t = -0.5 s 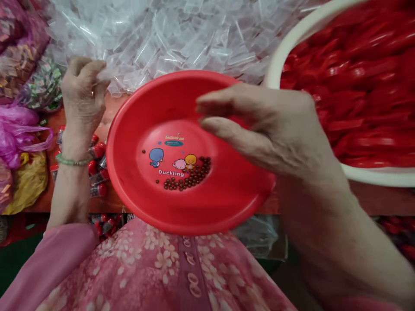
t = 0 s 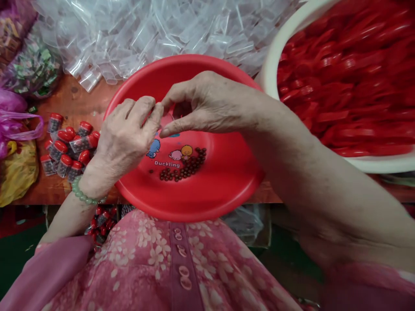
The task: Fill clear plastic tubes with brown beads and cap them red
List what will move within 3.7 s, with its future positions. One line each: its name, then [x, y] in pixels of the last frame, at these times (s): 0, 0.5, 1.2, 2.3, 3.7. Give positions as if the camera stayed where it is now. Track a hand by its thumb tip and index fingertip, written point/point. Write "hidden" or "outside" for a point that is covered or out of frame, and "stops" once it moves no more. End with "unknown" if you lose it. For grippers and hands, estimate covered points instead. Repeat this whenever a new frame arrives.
red plastic basin with duckling print: [185, 140] [180, 138] [157, 141] [190, 144] [166, 160]
small clear plastic tube: [160, 124] [202, 136] [186, 167] [153, 174] [147, 159]
left hand: [162, 119]/[163, 107] [124, 151]/[108, 129] [122, 144]/[109, 124] [118, 149]/[100, 123] [158, 166]/[165, 153]
right hand: [155, 133]/[161, 121] [205, 130]/[211, 134] [195, 166]/[197, 173] [154, 188]/[145, 181] [153, 174]/[134, 151]

